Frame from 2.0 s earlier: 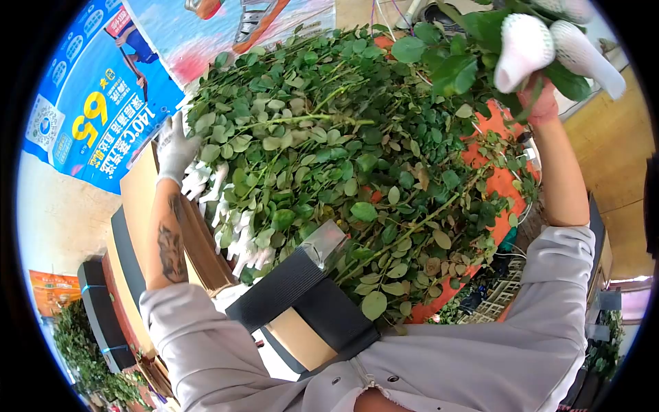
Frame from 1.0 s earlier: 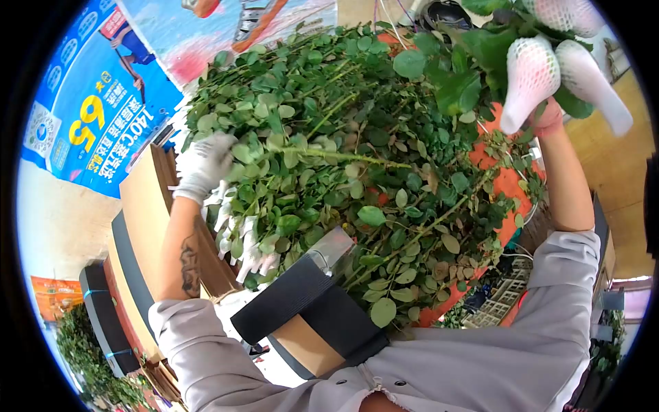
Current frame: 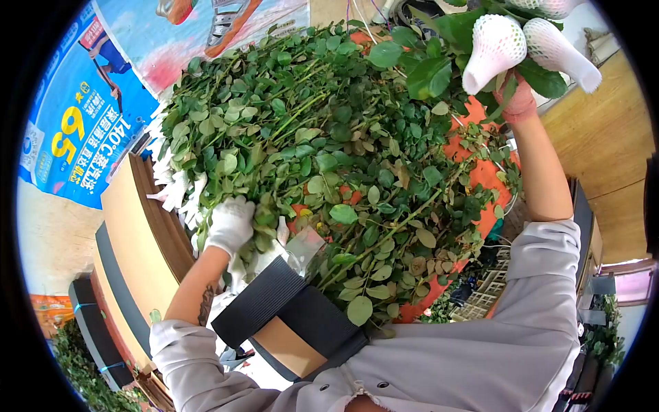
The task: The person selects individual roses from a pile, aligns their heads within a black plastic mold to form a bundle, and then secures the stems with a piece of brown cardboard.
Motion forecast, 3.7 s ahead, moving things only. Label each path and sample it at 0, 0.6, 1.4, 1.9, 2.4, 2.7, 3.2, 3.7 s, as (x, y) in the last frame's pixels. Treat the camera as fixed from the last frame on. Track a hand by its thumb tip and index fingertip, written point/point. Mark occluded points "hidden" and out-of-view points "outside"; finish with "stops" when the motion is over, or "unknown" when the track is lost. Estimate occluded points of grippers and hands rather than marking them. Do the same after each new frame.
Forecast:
bunch of roses with white netted buds: (489, 51) (485, 56) (369, 306) (374, 303) (373, 304) (369, 307) (342, 308) (348, 304)
left hand: (248, 220)/(247, 210) (242, 222)/(243, 207) (222, 408)/(211, 396) (310, 384)/(297, 372) (314, 362)/(303, 350) (310, 359)/(299, 347) (303, 360)/(290, 347) (306, 360)/(292, 348)
right hand: (502, 61)/(494, 38) (509, 64)/(500, 41) (327, 361)/(302, 352) (326, 328)/(311, 322) (394, 364)/(363, 355) (333, 285)/(287, 263) (249, 211)/(221, 185) (255, 215)/(229, 196)

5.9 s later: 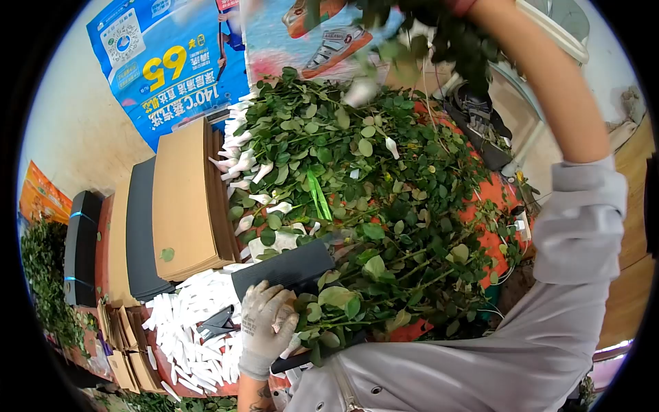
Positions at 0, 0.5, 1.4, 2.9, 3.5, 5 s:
handful of leafy roses with netted buds: (422, 26) (334, 189) (327, 180) (327, 180) hidden hidden
single rose with white netted bud: hidden hidden (355, 154) (454, 64) (544, 46) (347, 259)
left hand: (295, 320)/(286, 296) (283, 327)/(275, 312) (293, 208)/(289, 202) (276, 168)/(284, 154) (319, 232)/(322, 214) (289, 354)/(278, 331)
right hand: outside (330, 203)/(320, 183) (364, 156)/(352, 147) (450, 62)/(453, 51) (559, 52)/(562, 45) (354, 393)/(336, 381)

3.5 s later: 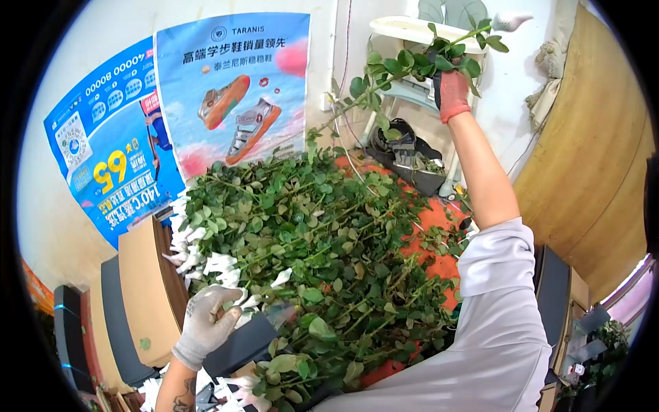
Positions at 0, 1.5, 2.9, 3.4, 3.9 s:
bunch of roses with white netted buds: (324, 360) (324, 360) (314, 357) (305, 357) (312, 364)
single rose with white netted bud: (427, 60) (298, 325) stops
left hand: (236, 309)/(237, 294) outside/(246, 395) (261, 409)/(243, 388) (250, 407)/(234, 386) outside/(266, 411)
right hand: (440, 58)/(441, 49) outside (289, 387)/(274, 373) (296, 394)/(279, 389) (315, 390)/(292, 376)

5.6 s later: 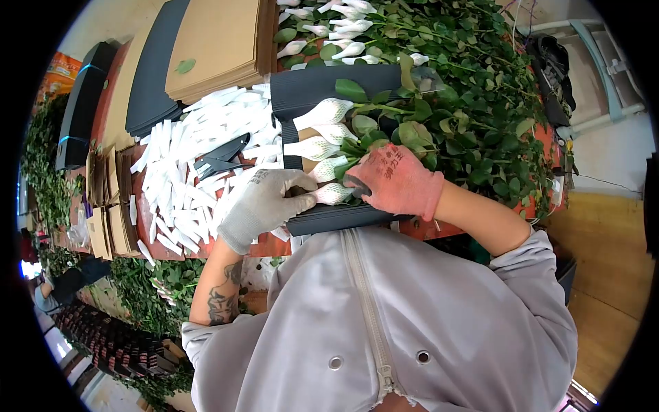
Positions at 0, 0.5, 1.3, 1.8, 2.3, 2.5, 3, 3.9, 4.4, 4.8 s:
white foam net sleeve: (325, 194) (246, 188) hidden hidden hidden hidden hidden hidden hidden hidden
white foam net sleeve: (335, 134) (335, 134) (335, 134) (335, 134) (335, 134) (335, 134) (330, 163) (312, 159) (317, 160) (245, 149)
left hand: (310, 201)/(310, 189) (248, 195)/(251, 185) (339, 230)/(341, 198) (297, 184)/(299, 170) (330, 208)/(327, 173) (346, 212)/(332, 176) (345, 214)/(331, 182) (343, 213)/(333, 185) (296, 169)/(296, 161) (245, 181)/(245, 160)
right hand: (366, 197)/(356, 177) (361, 195)/(355, 183) (355, 187)/(346, 165) (355, 192)/(344, 166) (359, 181)/(351, 171) (386, 144)/(385, 120) (365, 167)/(348, 142) (343, 171)/(329, 143) (353, 165)/(340, 146) (346, 164)/(338, 156)

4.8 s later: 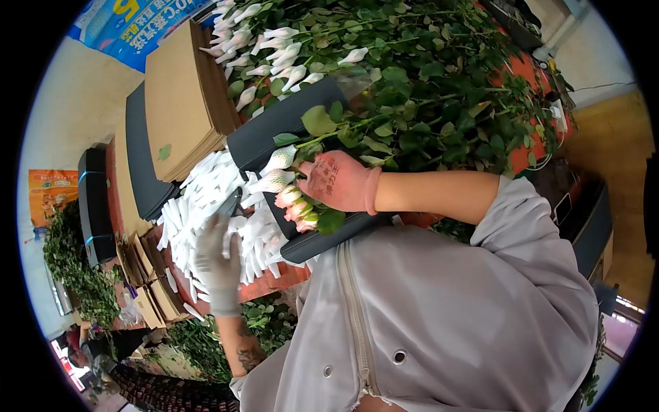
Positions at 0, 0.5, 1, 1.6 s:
bunch of roses with white netted buds: (376, 149) (384, 164) (443, 169) (472, 145)
left hand: (237, 234)/(230, 218) (306, 228)/(287, 199) (429, 126)/(406, 74) (461, 129)/(434, 91)
right hand: (315, 188)/(306, 183) (398, 249)/(404, 199) (545, 216)/(547, 217) (560, 204)/(564, 205)

